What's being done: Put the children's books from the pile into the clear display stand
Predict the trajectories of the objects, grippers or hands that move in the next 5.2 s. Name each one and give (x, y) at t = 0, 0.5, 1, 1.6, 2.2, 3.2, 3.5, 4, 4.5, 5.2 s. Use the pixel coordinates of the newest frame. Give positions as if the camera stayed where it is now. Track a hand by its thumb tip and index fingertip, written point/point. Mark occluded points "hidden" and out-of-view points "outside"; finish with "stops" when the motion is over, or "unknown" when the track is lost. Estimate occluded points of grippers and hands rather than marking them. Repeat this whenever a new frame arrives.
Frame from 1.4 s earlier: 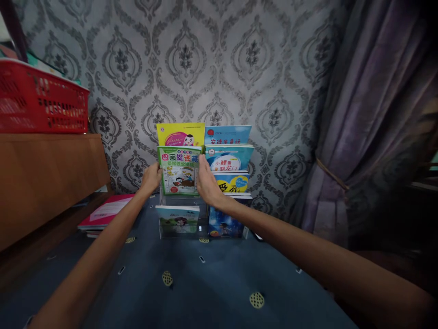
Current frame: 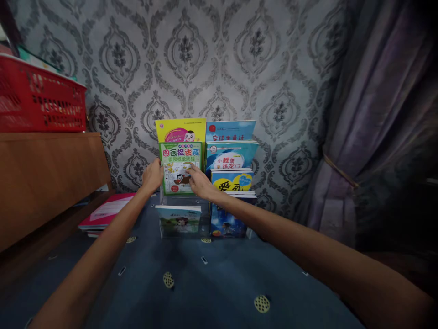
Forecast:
left hand: (162, 167)/(163, 166) (161, 167)/(163, 166) (162, 169)/(162, 167) (160, 173)/(161, 170) (161, 169)/(162, 174) (161, 168)/(163, 172) (161, 169)/(163, 173) (160, 172)/(162, 175) (162, 174)/(162, 177) (163, 177)/(162, 179)
right hand: (191, 179)/(181, 174) (191, 179)/(182, 175) (191, 181)/(182, 176) (192, 185)/(181, 179) (189, 180)/(180, 175) (197, 171)/(189, 161) (199, 173)/(190, 164) (200, 176)/(189, 168) (200, 179)/(190, 176) (202, 184)/(190, 184)

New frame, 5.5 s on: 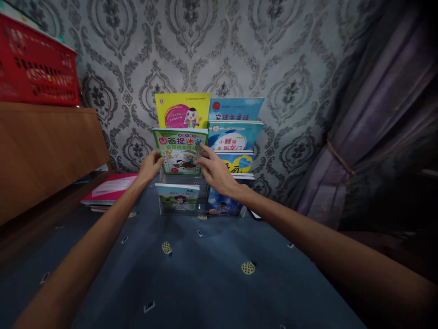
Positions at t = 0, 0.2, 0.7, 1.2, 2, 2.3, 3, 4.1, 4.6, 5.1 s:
pink picture puzzle book: (112, 186) (112, 186) (113, 186) (113, 191) (116, 218) (137, 246) (182, 276) (250, 265) (249, 267) (248, 268)
left hand: (162, 158)/(162, 158) (158, 162)/(157, 159) (131, 198)/(119, 187) (123, 203)/(118, 195) (128, 232)/(122, 236) (160, 251)/(150, 262) (195, 254)/(196, 258) (209, 262)/(207, 261) (208, 252)/(209, 247) (208, 253)/(209, 247)
right hand: (203, 167)/(191, 166) (205, 169)/(193, 168) (222, 219)/(209, 221) (209, 252)/(199, 259) (209, 256)/(199, 263) (207, 257)/(197, 262) (201, 260)/(196, 242) (249, 233)/(247, 220) (254, 238)/(251, 232) (214, 261)/(212, 240)

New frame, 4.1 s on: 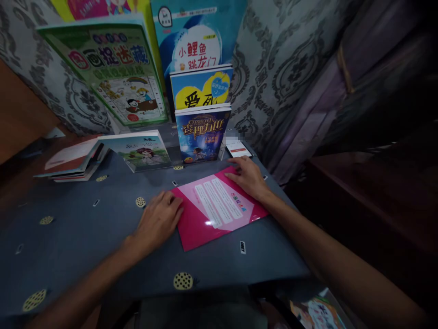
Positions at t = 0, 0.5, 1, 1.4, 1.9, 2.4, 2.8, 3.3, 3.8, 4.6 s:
left hand: (181, 207)/(181, 206) (181, 198)/(184, 193) (181, 199)/(184, 193) (182, 199)/(183, 192) (193, 198)/(194, 191) (184, 206)/(180, 189) (184, 207)/(180, 189) (214, 234)/(213, 215) (221, 233)/(233, 220) (216, 217)/(218, 218)
right hand: (226, 173)/(224, 162) (230, 177)/(228, 172) (188, 205)/(188, 187) (219, 191)/(219, 177) (220, 191)/(219, 177) (222, 193)/(221, 178) (239, 210)/(232, 193) (245, 235)/(240, 206) (247, 237)/(238, 214) (251, 203)/(247, 200)

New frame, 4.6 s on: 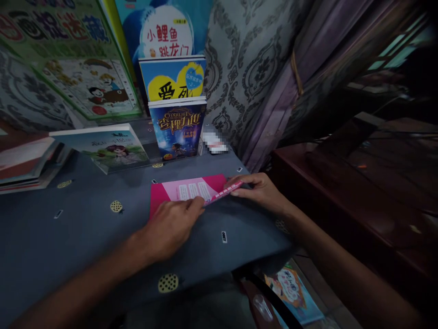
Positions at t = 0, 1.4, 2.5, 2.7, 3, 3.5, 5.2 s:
pink picture puzzle book: (190, 194) (185, 202) (192, 209) (193, 209) (192, 209) (187, 208) (140, 215)
left hand: (197, 211)/(199, 212) (164, 191)/(157, 192) (164, 192)/(165, 185) (165, 192)/(166, 185) (165, 192)/(164, 185) (165, 192)/(165, 184) (181, 203)/(177, 191)
right hand: (229, 194)/(226, 191) (197, 169)/(205, 178) (171, 191)/(164, 185) (186, 182)/(181, 177) (194, 179)/(188, 174) (226, 232)/(212, 224) (164, 232)/(165, 239)

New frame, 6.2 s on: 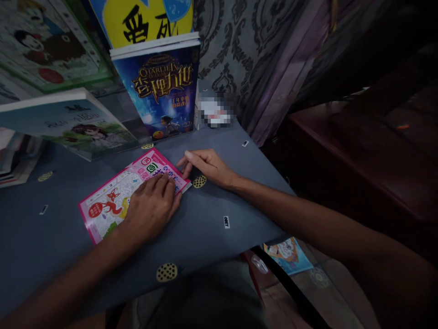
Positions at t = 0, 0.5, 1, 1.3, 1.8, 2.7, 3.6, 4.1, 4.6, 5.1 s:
pink picture puzzle book: (133, 199) (133, 201) (132, 201) (132, 202) (129, 201) (130, 201) (131, 200) (131, 202) (130, 204) (125, 207)
left hand: (179, 191)/(175, 182) (178, 191)/(175, 183) (179, 192)/(175, 182) (179, 193)/(175, 182) (175, 191)/(174, 183) (171, 186)/(168, 177) (129, 221)/(141, 198) (151, 264)/(156, 224) (145, 254)/(155, 231) (142, 252)/(154, 234)
right hand: (182, 152)/(184, 175) (183, 152)/(182, 177) (182, 153)/(183, 179) (175, 176)/(184, 185) (179, 186)/(178, 188) (179, 186)/(175, 181) (177, 179)/(171, 173) (167, 164)/(159, 160) (166, 196)/(153, 197) (165, 248)/(132, 245)

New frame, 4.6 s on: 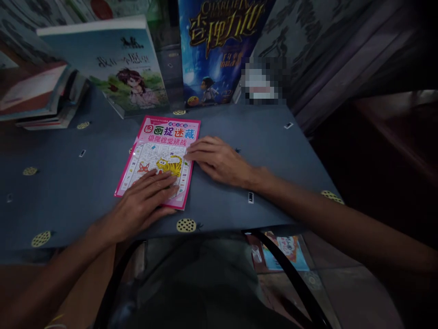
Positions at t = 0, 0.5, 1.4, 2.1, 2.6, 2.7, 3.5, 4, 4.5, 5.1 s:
pink picture puzzle book: (162, 160) (160, 160) (160, 165) (160, 165) (165, 166) (164, 166) (164, 165) (164, 166) (169, 163) (186, 168)
left hand: (171, 207)/(183, 188) (169, 204)/(181, 191) (149, 149)/(154, 140) (137, 127)/(136, 119) unknown
right hand: (196, 161)/(181, 160) (193, 202)/(165, 192) (184, 155)/(185, 136) (183, 167)/(185, 132) (183, 168)/(184, 132) unknown

